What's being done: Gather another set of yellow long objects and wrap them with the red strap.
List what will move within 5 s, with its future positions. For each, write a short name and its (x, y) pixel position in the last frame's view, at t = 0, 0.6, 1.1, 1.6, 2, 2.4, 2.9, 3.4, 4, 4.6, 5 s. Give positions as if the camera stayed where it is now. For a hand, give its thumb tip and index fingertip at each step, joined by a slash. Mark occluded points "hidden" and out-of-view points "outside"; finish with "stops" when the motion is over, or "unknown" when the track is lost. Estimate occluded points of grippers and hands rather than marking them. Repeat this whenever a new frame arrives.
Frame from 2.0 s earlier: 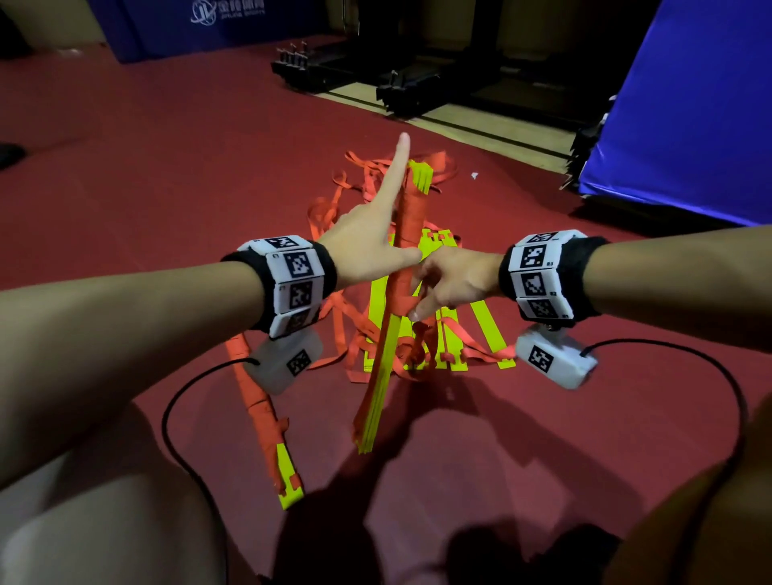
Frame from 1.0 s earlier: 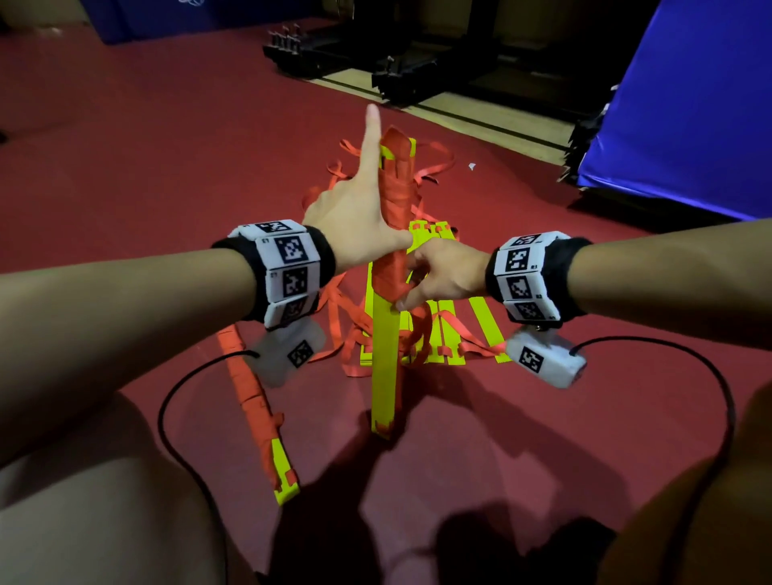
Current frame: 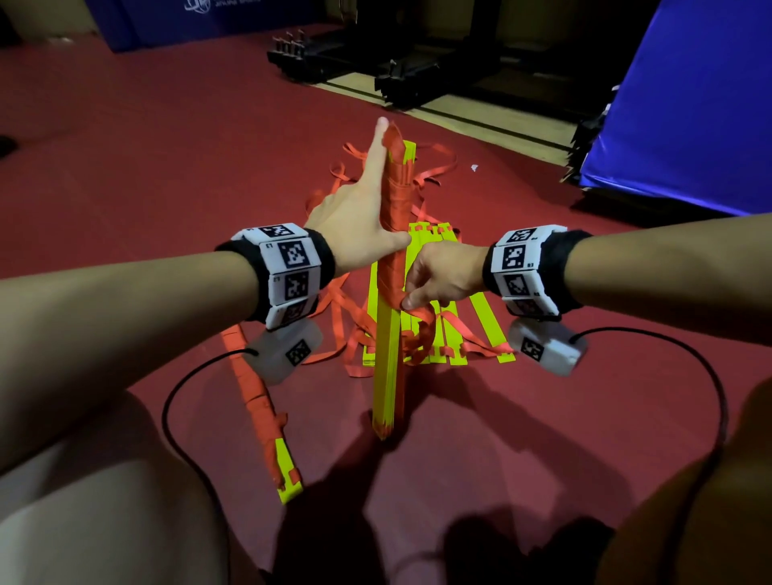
bundle of yellow slats: (391, 282) (393, 283) (391, 284) (380, 285) (388, 285) (393, 286) (404, 289) (401, 289) (405, 290) (401, 293) (389, 286)
red strap: (402, 302) (401, 290) (398, 293) (390, 298) (395, 305) (400, 307) (407, 316) (409, 318) (407, 318) (407, 320) (396, 305)
left hand: (405, 237)/(377, 118) (410, 232)/(371, 117) (401, 243)/(370, 189) (394, 249)/(384, 245) (403, 260)/(400, 258) (399, 260)/(405, 240) (398, 260)/(409, 246) (421, 260)/(397, 240) (411, 267)/(415, 248) (405, 269)/(408, 238) (386, 253)/(392, 228)
right hand: (402, 304)/(422, 306) (403, 279)/(428, 295) (397, 288)/(416, 296) (391, 302)/(402, 303) (394, 312)/(408, 301) (397, 315)/(415, 303) (399, 324)/(414, 308) (415, 329)/(428, 317) (407, 322)/(419, 309) (412, 318)/(418, 316) (397, 296)/(416, 319)

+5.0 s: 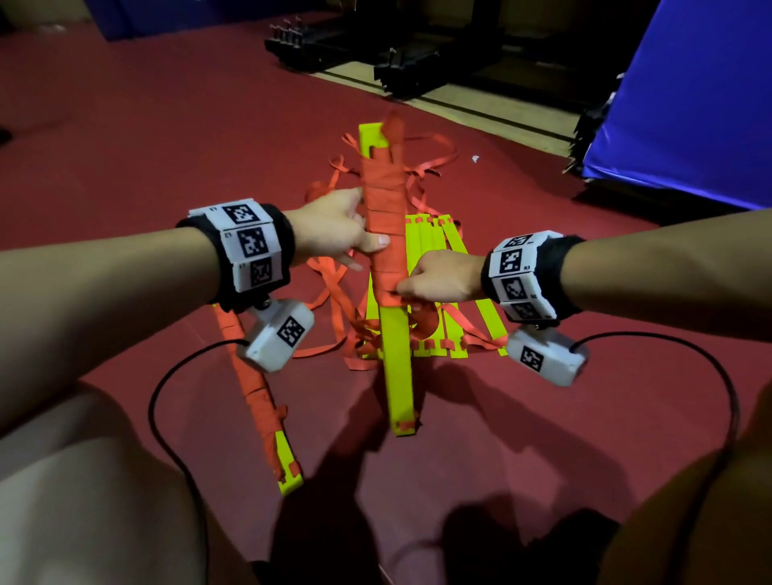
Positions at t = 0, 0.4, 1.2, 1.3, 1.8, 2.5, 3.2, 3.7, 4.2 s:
red strap: (397, 297) (410, 305) (402, 311) (403, 311) (396, 307) (399, 309) (411, 313) stops
left hand: (386, 244)/(393, 218) (373, 252)/(385, 239) (371, 259)/(390, 244) (372, 259)/(392, 245) (379, 259)/(394, 251) (377, 256)/(393, 252) (426, 260)/(401, 239) (387, 273)/(406, 257) (431, 252)/(404, 254)
right hand: (398, 288)/(417, 311) (420, 330)/(423, 317) (410, 310)/(416, 320) (415, 319)/(413, 324) (395, 310)/(412, 324) (401, 309)/(413, 319) (414, 321)/(418, 316) (424, 322)/(424, 316) (414, 325)/(427, 322)

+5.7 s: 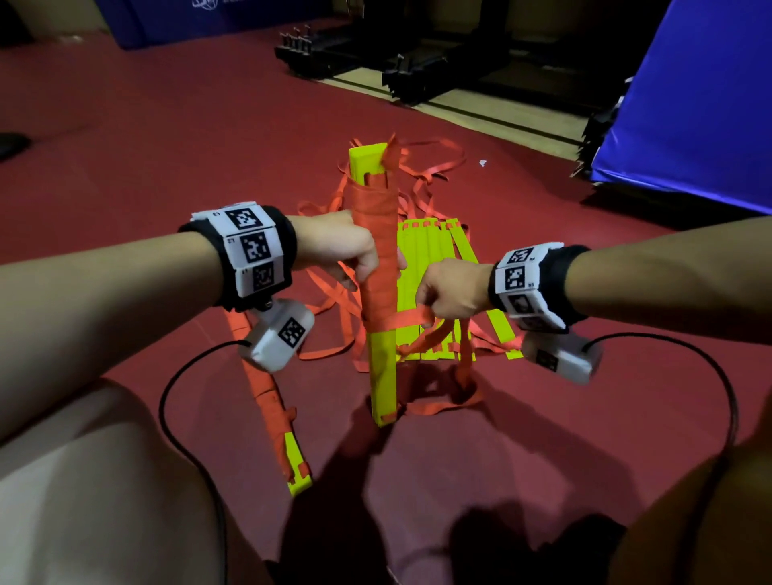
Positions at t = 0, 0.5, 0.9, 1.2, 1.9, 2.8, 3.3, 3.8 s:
bundle of yellow slats: (379, 282) (387, 282) (398, 283) (386, 280) (405, 283) (399, 295) (406, 286) (393, 288)
red strap: (410, 318) (405, 321) (405, 336) (403, 327) (413, 326) (413, 342) (413, 335) (412, 334)
left hand: (356, 279)/(398, 271) (377, 270)/(408, 258) (399, 274)/(425, 268) (388, 269)/(411, 264) (424, 277)/(415, 275) (397, 284)/(392, 281) (412, 278)/(395, 275) (411, 267)/(397, 276)
right hand: (434, 313)/(426, 325) (403, 321)/(429, 340) (408, 340)/(440, 355) (408, 328)/(401, 329) (423, 325)/(418, 334) (414, 346)/(422, 348) (413, 335)/(433, 340) (413, 350)/(426, 339)

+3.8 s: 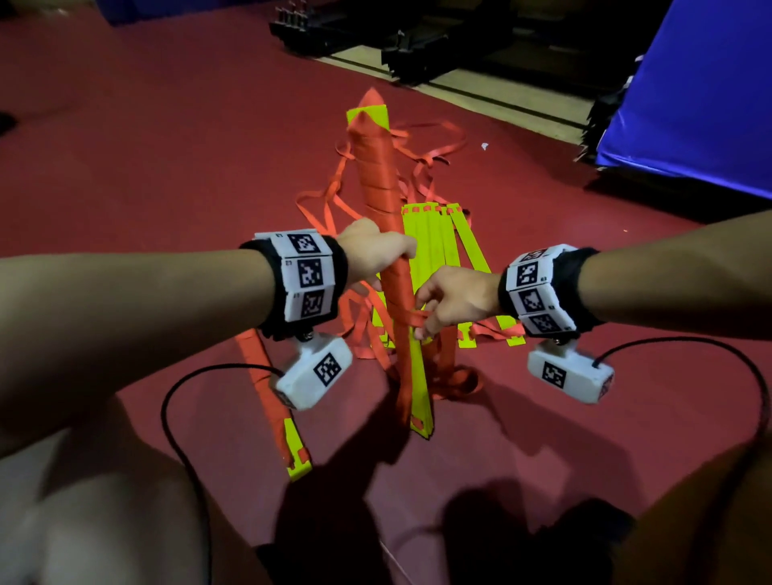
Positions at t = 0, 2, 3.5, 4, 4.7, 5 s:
bundle of yellow slats: (396, 273) (386, 274) (412, 274) (404, 275) (403, 271) (391, 274)
red strap: (415, 320) (422, 290) (414, 338) (410, 338) (410, 317) (398, 296)
left hand: (415, 251)/(400, 261) (399, 301)/(394, 301) (453, 282)/(412, 286) (425, 279)/(411, 277) (394, 234)/(402, 219) (396, 206)/(380, 227)
right hand: (416, 337)/(429, 325) (458, 352)/(433, 292) (414, 338)/(409, 325) (410, 345)/(430, 329) (406, 326)/(419, 324) (393, 300)/(421, 306)

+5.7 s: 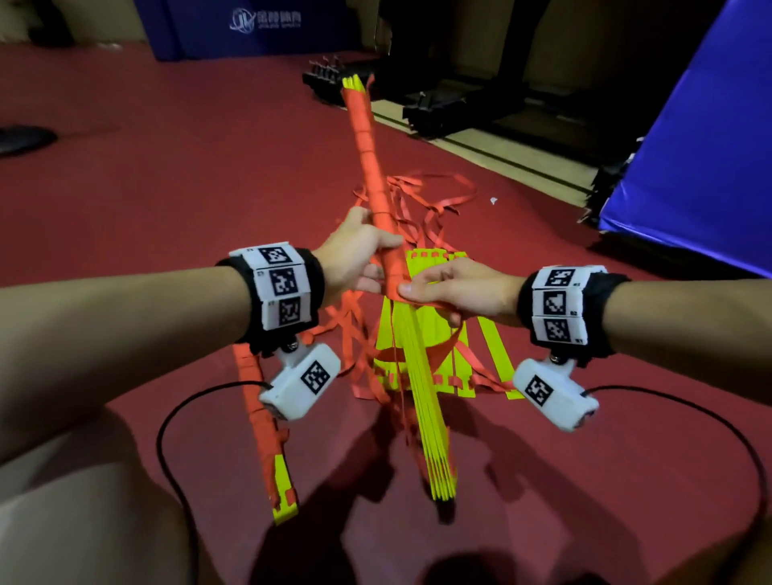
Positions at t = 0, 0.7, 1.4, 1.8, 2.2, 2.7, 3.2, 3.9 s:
bundle of yellow slats: (397, 282) (384, 281) (401, 272) (404, 281) (409, 286) (397, 267) (375, 220) (347, 215)
red strap: (402, 291) (393, 298) (406, 286) (412, 284) (417, 280) (413, 277) (389, 251) (366, 233)
left hand: (400, 244)/(393, 228) (408, 260)/(389, 252) (403, 258)/(405, 247) (403, 251)/(395, 186) (403, 295)/(414, 210) (403, 269)/(415, 205) (389, 241)/(399, 194) (363, 220)/(359, 180)
right hand: (394, 288)/(414, 304) (395, 301)/(408, 294) (392, 286)/(419, 274) (411, 285)/(425, 271) (413, 279)/(429, 271) (423, 281)/(420, 265) (406, 305)/(431, 288) (427, 371)/(478, 363)

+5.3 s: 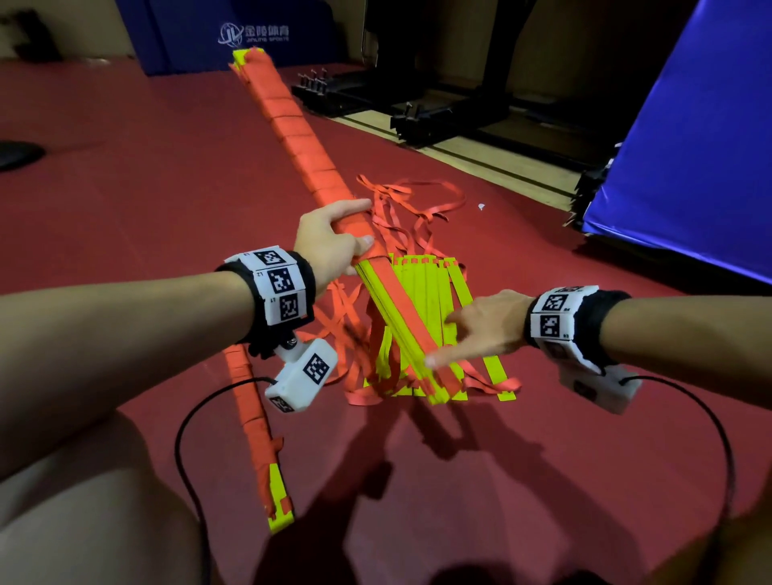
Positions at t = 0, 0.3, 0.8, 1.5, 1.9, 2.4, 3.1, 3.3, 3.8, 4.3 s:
bundle of yellow slats: (357, 232) (393, 267) (401, 301) (398, 313) (402, 307) (384, 315) (391, 306) (392, 310) (398, 311) (404, 322)
red strap: (372, 251) (401, 299) (413, 310) (408, 333) (405, 329) (399, 336) (412, 335) (417, 337) (420, 336) (409, 340)
left hand: (368, 242)/(373, 202) (399, 286)/(424, 250) (400, 297)/(420, 273) (407, 299)/(384, 206) (417, 291)/(398, 200) (403, 301)/(377, 206) (410, 294)/(390, 198) (412, 295)/(385, 201) (408, 290)/(383, 198) (422, 295)/(387, 211)
right hand: (427, 366)/(452, 326) (409, 298)/(411, 285) (412, 314)/(431, 331) (405, 331)/(414, 330) (394, 327)/(427, 342) (394, 330)/(409, 345) (408, 329)/(420, 346) (412, 334)/(422, 349) (409, 332)/(415, 339) (392, 336)/(417, 338)

